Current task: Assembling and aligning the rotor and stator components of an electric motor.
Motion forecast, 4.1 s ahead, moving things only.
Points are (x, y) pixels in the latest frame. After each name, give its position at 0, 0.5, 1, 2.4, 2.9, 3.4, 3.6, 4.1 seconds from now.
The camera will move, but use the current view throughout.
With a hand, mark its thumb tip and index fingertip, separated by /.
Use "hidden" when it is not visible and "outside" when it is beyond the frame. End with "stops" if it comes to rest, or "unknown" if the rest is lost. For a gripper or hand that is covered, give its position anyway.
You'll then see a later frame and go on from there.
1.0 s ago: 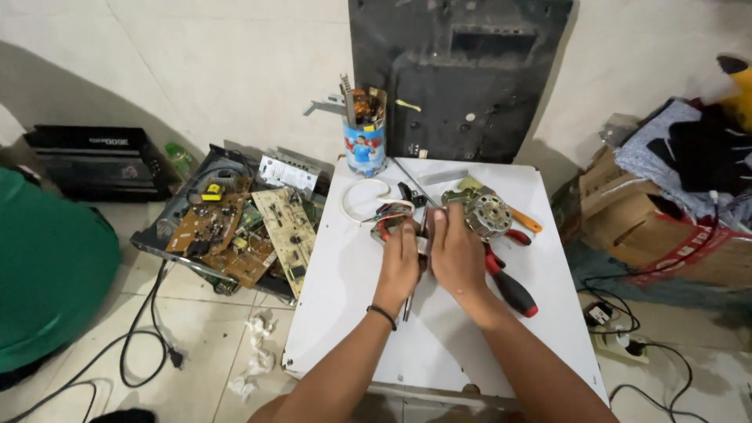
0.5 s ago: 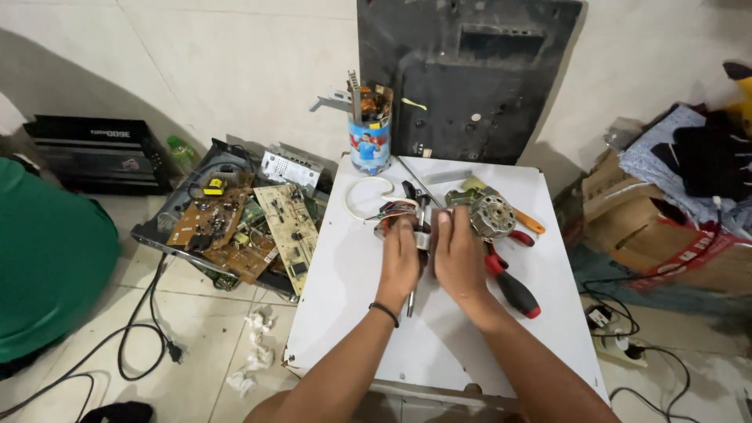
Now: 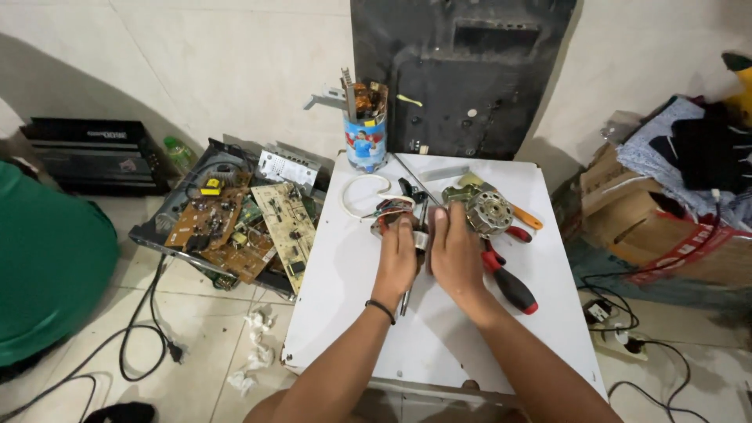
reddish-brown sanding block: (431, 240) (429, 239) (429, 245) (430, 239) (433, 246) (453, 234) (444, 242) hidden
left hand: (404, 218)/(426, 226) (399, 219)/(421, 223) (401, 216)/(424, 223) (400, 216)/(416, 215) (399, 214)/(421, 225) (422, 211)/(426, 219) (399, 209)/(421, 224) (409, 214)/(419, 207)
right hand: (435, 214)/(437, 218) (433, 215)/(437, 217) (434, 217)/(436, 220) (432, 216)/(440, 214) (438, 219)/(439, 221) (463, 203)/(457, 218) (447, 214)/(444, 221) (419, 230)/(424, 227)

